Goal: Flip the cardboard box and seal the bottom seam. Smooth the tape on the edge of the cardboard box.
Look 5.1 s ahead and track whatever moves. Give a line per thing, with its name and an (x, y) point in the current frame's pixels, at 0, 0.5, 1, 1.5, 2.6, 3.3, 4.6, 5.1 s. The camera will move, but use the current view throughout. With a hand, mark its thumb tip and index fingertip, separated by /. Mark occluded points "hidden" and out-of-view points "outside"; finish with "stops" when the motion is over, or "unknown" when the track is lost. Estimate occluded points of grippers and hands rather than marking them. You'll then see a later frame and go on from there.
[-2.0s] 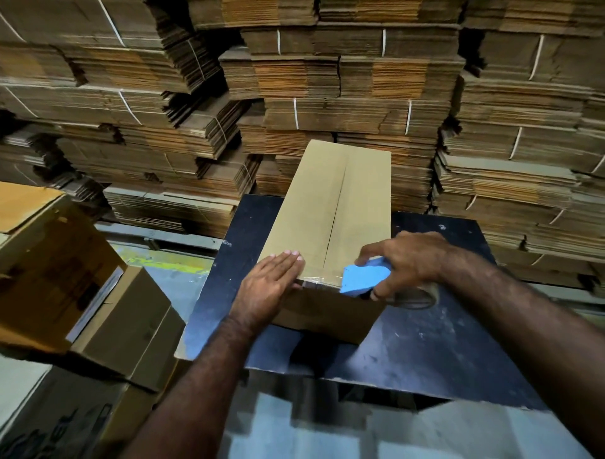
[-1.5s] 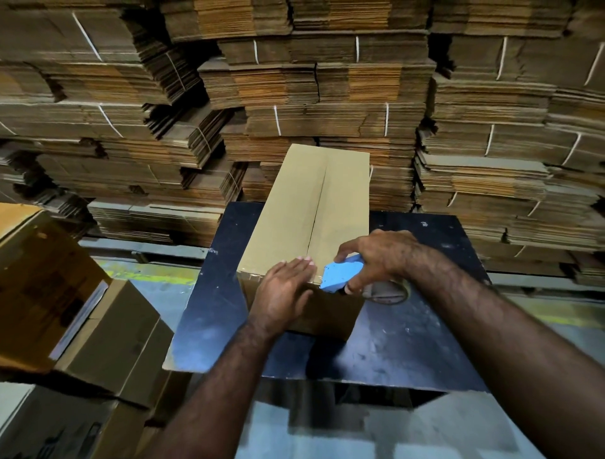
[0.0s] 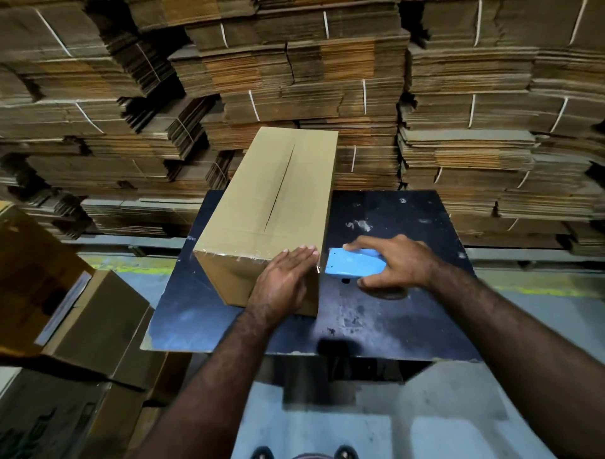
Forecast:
blue tape dispenser with clear tape roll: (364, 266) (364, 265) (409, 293) (415, 297) stops
left hand: (298, 284)/(315, 252) (292, 286)/(315, 253) (306, 280)/(324, 249) (297, 278)/(320, 244) (193, 248)/(198, 261) (191, 253)/(187, 248) (208, 252)/(215, 229) (202, 253)/(211, 231)
right hand: (358, 277)/(348, 244) (359, 282)/(351, 259) (405, 297)/(415, 275) (403, 307)/(419, 279) (214, 240)/(217, 229) (199, 241)/(210, 225) (229, 255)/(242, 232) (222, 253)/(236, 233)

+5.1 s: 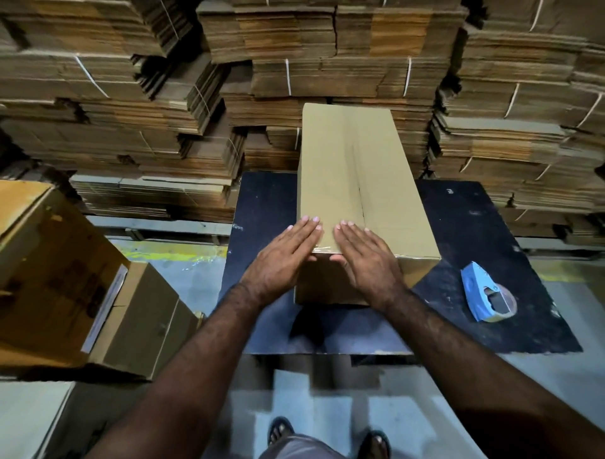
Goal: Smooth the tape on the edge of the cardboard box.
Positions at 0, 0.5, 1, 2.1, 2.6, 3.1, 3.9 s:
left hand: (310, 252)/(316, 227) (314, 249)/(322, 234) (344, 248)/(339, 227) (393, 249)/(384, 225) (438, 248)/(418, 221) (443, 247)/(428, 221) (430, 255)/(421, 228)
right hand: (334, 253)/(340, 229) (369, 259)/(363, 239) (384, 256)/(384, 232) (421, 249)/(416, 227) (463, 244)/(459, 227) (446, 238)/(446, 244) (445, 244)/(442, 228)

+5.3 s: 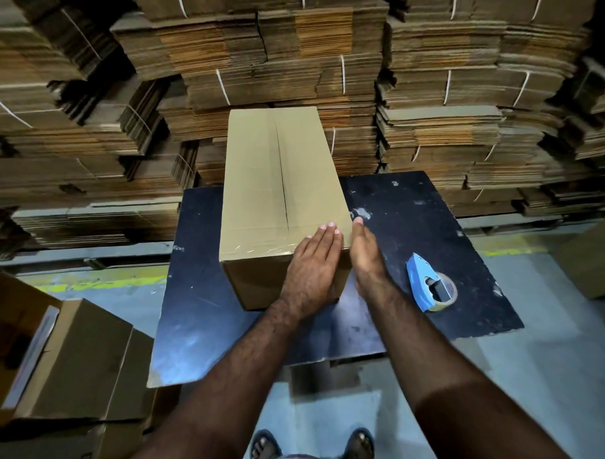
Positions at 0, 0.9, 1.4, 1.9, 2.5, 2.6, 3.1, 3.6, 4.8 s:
plain tan cardboard box: (282, 201) (293, 234) (270, 228) (265, 201) (236, 204) (260, 194) (316, 211) (317, 230) (324, 210)
left hand: (335, 276)/(334, 235) (230, 216)/(222, 223) (259, 188)/(224, 184) (282, 237)/(269, 214) (202, 174)/(198, 194) (224, 162)/(218, 185) (286, 233)/(267, 208) (315, 295)/(284, 244) (371, 260)/(357, 235)
right hand: (356, 218)/(347, 225) (350, 222)/(353, 230) (306, 244)/(316, 248) (262, 156)/(264, 144) (245, 158)/(247, 145) (269, 158)/(275, 143) (348, 237)/(364, 204) (352, 287)/(377, 244) (414, 260)/(425, 248)

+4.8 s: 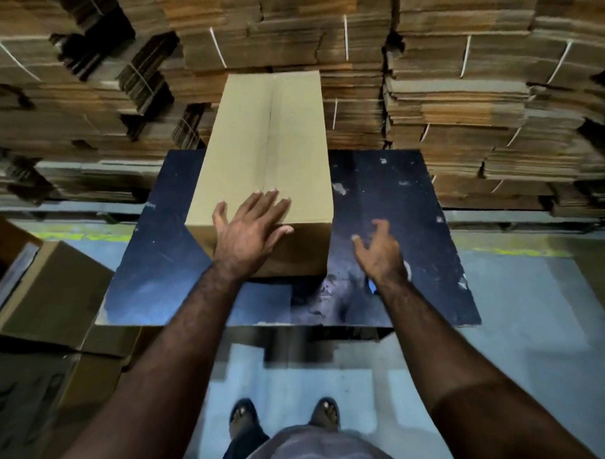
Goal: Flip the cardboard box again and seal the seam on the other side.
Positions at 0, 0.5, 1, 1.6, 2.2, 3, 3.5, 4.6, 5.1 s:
blue tape dispenser with clear tape roll: (378, 282) (382, 254) (332, 176) (111, 232) (161, 188) (224, 125) (285, 163) (235, 190) (218, 206)
left hand: (290, 227)/(287, 200) (284, 224)/(284, 197) (223, 162)/(233, 163) (48, 168)/(76, 190) (102, 108)/(138, 146) (203, 76)/(199, 84) (269, 105)/(261, 114) (166, 185)/(166, 190) (178, 204)/(174, 216)
right hand: (355, 235)/(373, 225) (373, 265)/(390, 248) (324, 169)/(339, 153) (118, 238)/(118, 227) (153, 210)/(170, 172) (221, 160)/(241, 90) (268, 191)/(297, 123) (234, 212)/(225, 163) (195, 228)/(220, 192)

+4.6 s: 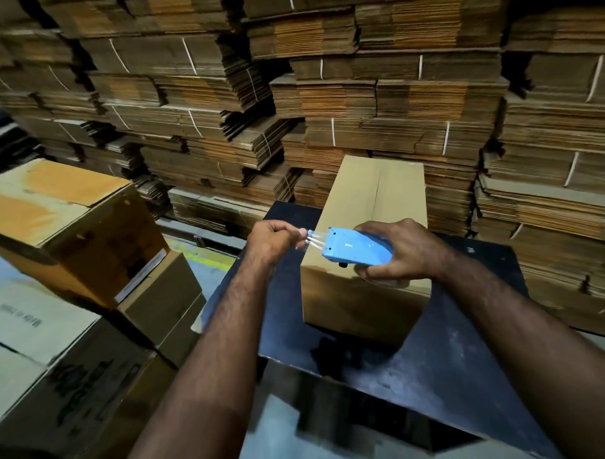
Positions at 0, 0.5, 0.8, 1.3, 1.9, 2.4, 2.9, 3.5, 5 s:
blue tape dispenser with clear tape roll: (361, 251) (332, 254) (326, 256) (311, 246) (305, 246) (302, 247) (298, 246) (345, 242) (399, 248)
left hand: (304, 234)/(303, 237) (299, 248)/(295, 258) (298, 253)/(295, 262) (292, 246)/(288, 255) (280, 257)/(271, 254) (287, 284)/(282, 241) (294, 282)/(293, 242) (298, 258)/(293, 246) (323, 261)/(334, 244)
right hand: (359, 268)/(354, 227) (323, 272)/(339, 248) (321, 274)/(335, 250) (304, 263)/(324, 245) (302, 263)/(322, 244) (302, 263)/(321, 242) (303, 264)/(319, 244) (343, 263)/(347, 238) (391, 267)/(392, 244)

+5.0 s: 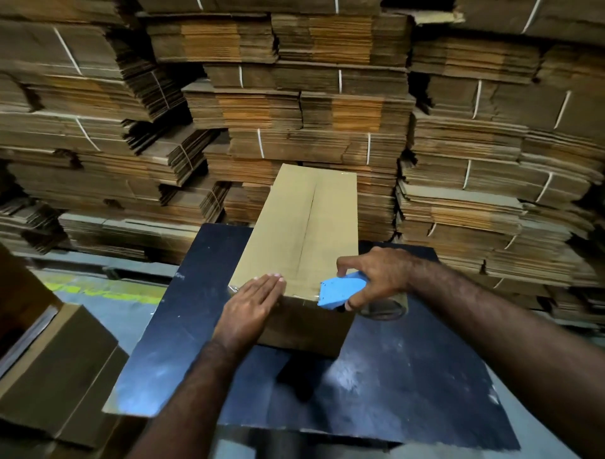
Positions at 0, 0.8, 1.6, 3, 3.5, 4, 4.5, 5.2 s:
blue tape dispenser with clear tape roll: (353, 292) (372, 298) (395, 303) (417, 381) (411, 371) stops
left hand: (267, 301)/(278, 280) (288, 319)/(299, 286) (326, 329)/(342, 293) (338, 341)/(341, 286) (214, 276)/(222, 269) (222, 280)/(239, 271) (219, 250)/(237, 240) (242, 288)/(247, 261)
right hand: (343, 305)/(339, 276) (366, 312)/(360, 282) (393, 316)/(386, 286) (414, 398)/(410, 373) (285, 272)/(289, 260) (234, 277)/(251, 259) (249, 280)/(259, 259) (244, 283)/(262, 267)

